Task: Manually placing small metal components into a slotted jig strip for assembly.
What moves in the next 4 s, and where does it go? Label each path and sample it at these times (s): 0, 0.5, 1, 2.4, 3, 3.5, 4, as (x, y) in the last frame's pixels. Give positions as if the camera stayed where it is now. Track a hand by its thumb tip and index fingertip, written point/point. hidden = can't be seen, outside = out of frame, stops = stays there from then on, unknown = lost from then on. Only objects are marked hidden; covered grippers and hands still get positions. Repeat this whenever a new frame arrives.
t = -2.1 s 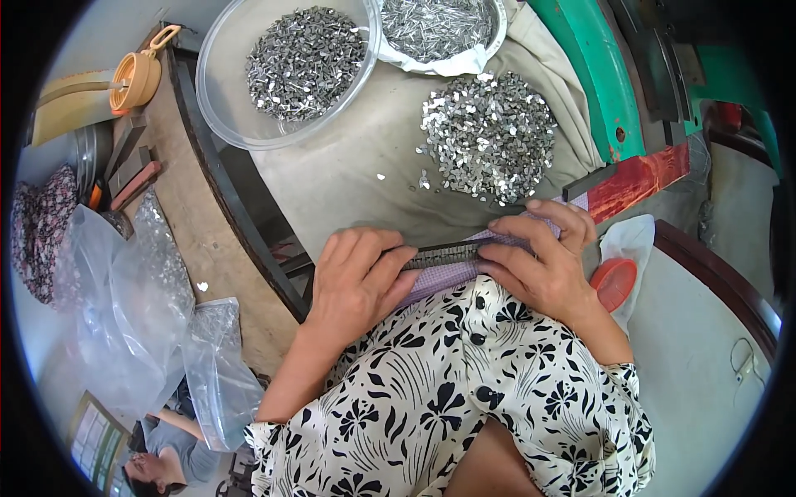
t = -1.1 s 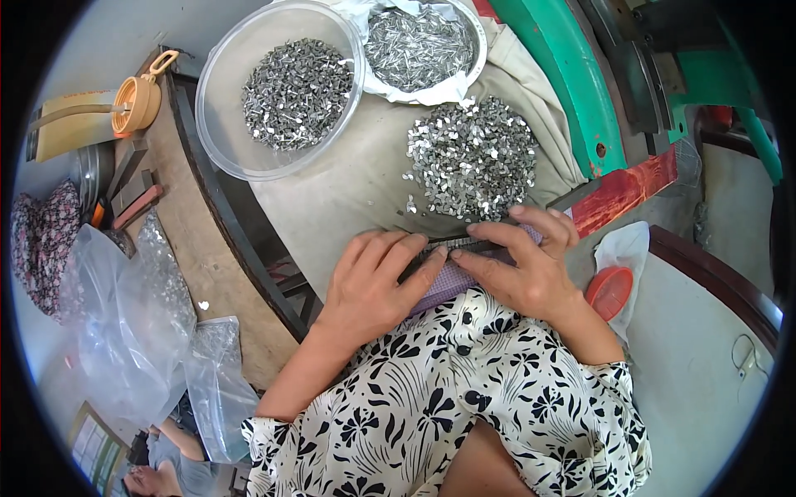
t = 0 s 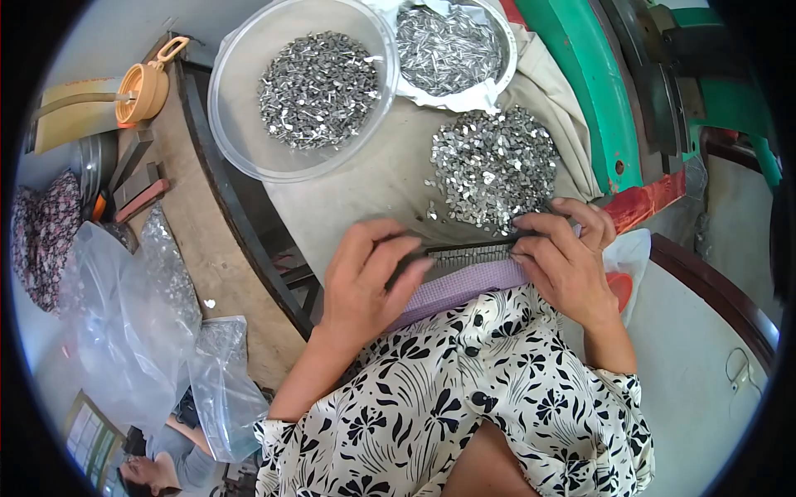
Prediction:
small bunch of metal pins: hidden hidden hidden (469, 41) (476, 44) (466, 12) (463, 9)
left hand: (415, 263)/(409, 241) (389, 220)/(384, 210) (412, 226)/(409, 210) (462, 56)/(451, 27) (461, 53)/(450, 40) (447, 16)/(445, 11) (448, 10)/(455, 6)
right hand: (521, 259)/(524, 252) (535, 179)/(537, 162) (442, 89)/(432, 80) (472, 33)/(461, 39) (479, 43)/(449, 47) (477, 18)/(452, 22) outside/(447, 5)

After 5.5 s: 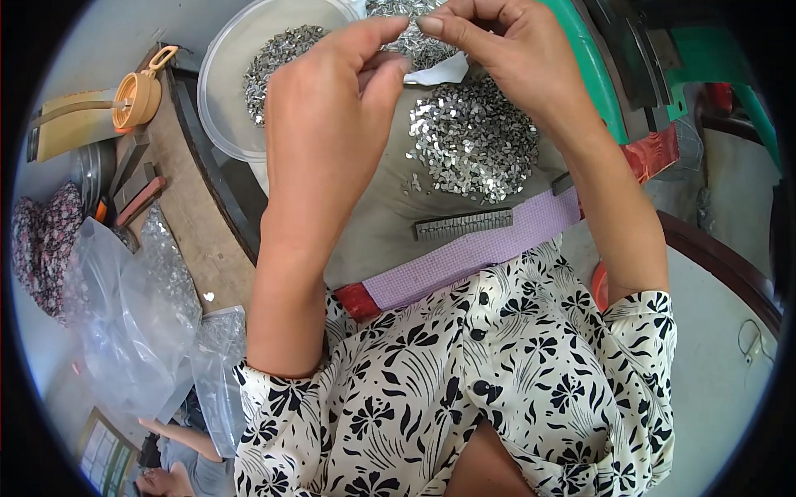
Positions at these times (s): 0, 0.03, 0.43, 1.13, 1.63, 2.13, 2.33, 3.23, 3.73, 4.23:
slotted metal jig strip: (463, 225) (463, 225) (463, 225) (471, 223) (481, 221) (464, 226) (442, 240) (428, 244) (407, 248) (406, 248)
small bunch of metal pins: (415, 21) (414, 24) (488, 85) (515, 221) (520, 221) (526, 222) (508, 220) (436, 221) (395, 239) (396, 242)
left hand: (400, 60)/(396, 37) (400, 66)/(397, 40) (426, 226)/(428, 211) (431, 250)/(446, 232) (465, 245)/(491, 221) (433, 251)/(434, 221) (415, 261)/(415, 236) (402, 269)/(379, 243) (400, 265)/(381, 251) (400, 265)/(383, 251)
right hand: (427, 24)/(434, 32) (428, 25)/(436, 35) (488, 93)/(492, 90) (522, 227)/(531, 217) (524, 225)/(533, 215) (528, 227)/(535, 217) (510, 226)/(516, 212) (443, 223)/(445, 215) (408, 241)/(411, 231) (413, 245)/(414, 234)

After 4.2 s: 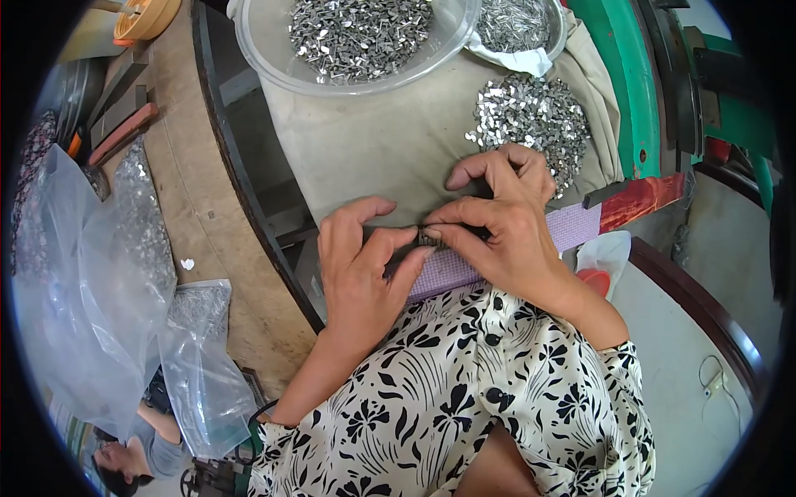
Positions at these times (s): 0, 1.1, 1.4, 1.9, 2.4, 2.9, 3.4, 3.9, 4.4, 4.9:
slotted metal jig strip: (433, 237) (454, 236) (460, 236) (463, 235) (465, 234) (467, 233) (488, 230) stops
small bunch of metal pins: (423, 229) (452, 228) (461, 228) (466, 227) (460, 226) (483, 225) hidden hidden hidden hidden
small bunch of metal pins: hidden hidden hidden hidden hidden hidden hidden hidden (514, 1) (562, 2)
right hand: (441, 235)/(445, 223) (459, 236)/(468, 218) (472, 237)/(480, 219) (476, 235)/(488, 220) (473, 232)/(482, 217) (494, 234)/(500, 215) (506, 40)/(510, 30) (466, 27)/(462, 21) (522, 8)/(507, 10) (573, 19)/(551, 15)

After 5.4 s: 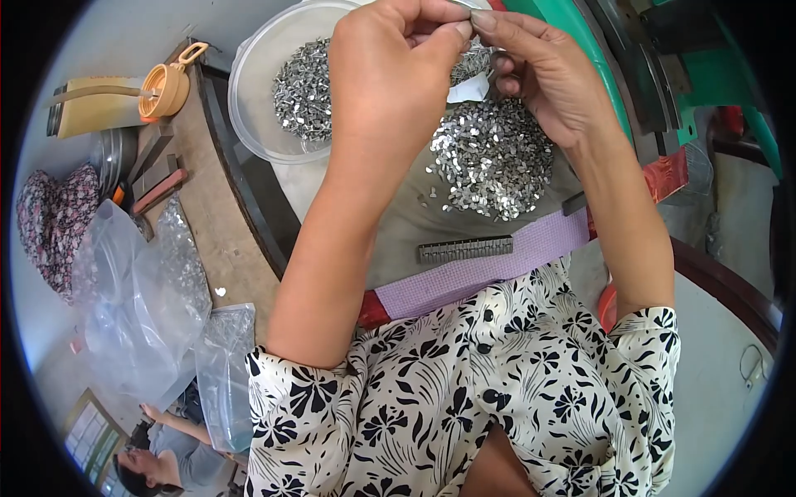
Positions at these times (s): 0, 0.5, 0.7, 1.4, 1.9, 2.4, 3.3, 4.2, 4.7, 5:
small bunch of metal pins: (468, 10) (462, 10) (461, 28) (468, 220) (490, 239) (485, 242) (498, 242) (494, 242) hidden hidden
left hand: (450, 26)/(454, 24) (451, 32)/(448, 24) (453, 60)/(445, 41) (391, 242)/(390, 229) stops
right hand: (478, 18)/(460, 26) (479, 21)/(469, 17) (478, 34)/(478, 29) (482, 225)/(485, 216) (499, 243)/(499, 233) (494, 251)/(497, 234) (505, 249)/(508, 234) (500, 245)/(531, 245) (527, 226)/(532, 224) (496, 112)/(501, 99)

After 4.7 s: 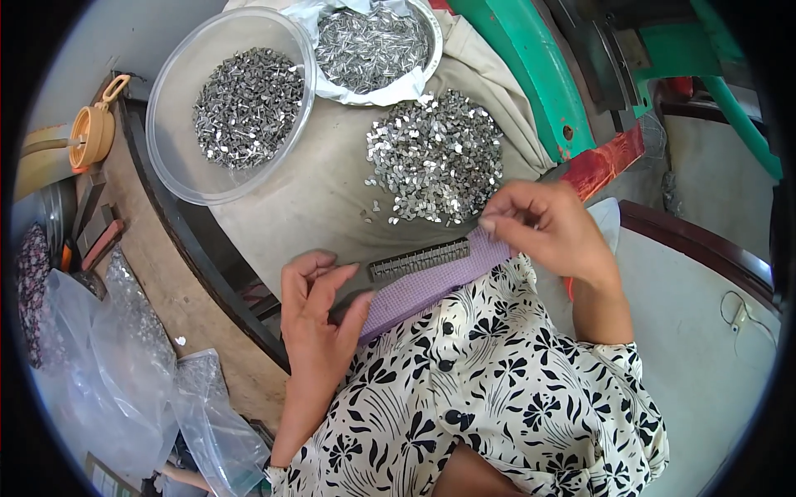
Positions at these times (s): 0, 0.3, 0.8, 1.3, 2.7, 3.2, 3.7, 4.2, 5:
slotted metal jig strip: (419, 261) (424, 262) (397, 264) (393, 265) (429, 254) (422, 253) (411, 254) (418, 252) (431, 252)
flat dark metal cover bar: (552, 175) (552, 175) (552, 175) (552, 175) (540, 197) (451, 254) (419, 262) stops
left hand: (363, 297)/(350, 268) (373, 294)/(362, 264) (344, 299)/(335, 273) (341, 299)/(332, 273) (373, 293)/(361, 270) (365, 279)/(356, 277) (379, 280)/(366, 278) (383, 284)/(369, 282) (377, 284)/(379, 258)
right hand: (482, 226)/(487, 221) (435, 110)/(440, 94) (485, 252)/(475, 243) (485, 251)/(479, 238) (556, 210)/(560, 185) (485, 264)/(482, 233) (455, 266)/(444, 244) (469, 258)/(467, 228) (466, 257)/(468, 237)

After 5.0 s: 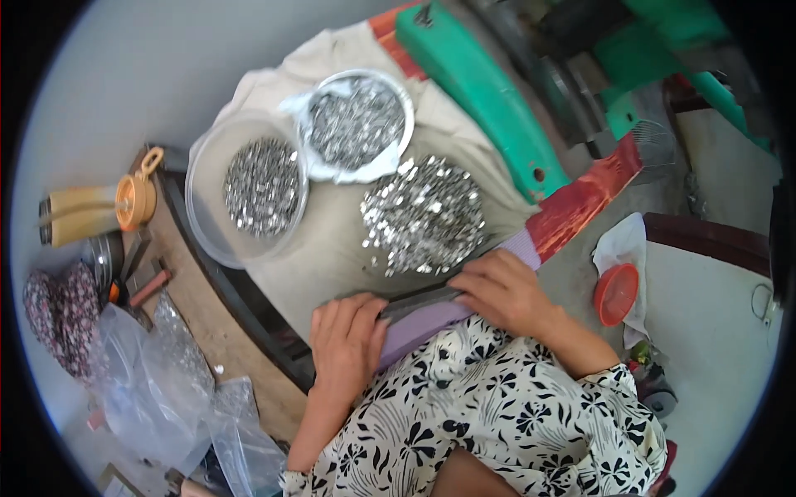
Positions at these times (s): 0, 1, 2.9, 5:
slotted metal jig strip: (418, 298) (612, 176) (558, 107) (547, 78)
flat dark metal cover bar: (420, 304) (628, 184) (573, 111) (561, 81)
left hand: (383, 325)/(381, 304) (589, 133)/(591, 128) (548, 158)/(526, 58) (550, 104)/(519, 27)
right hand: (461, 298)/(458, 281) (615, 207)/(628, 197) (730, 166)/(736, 146) unknown

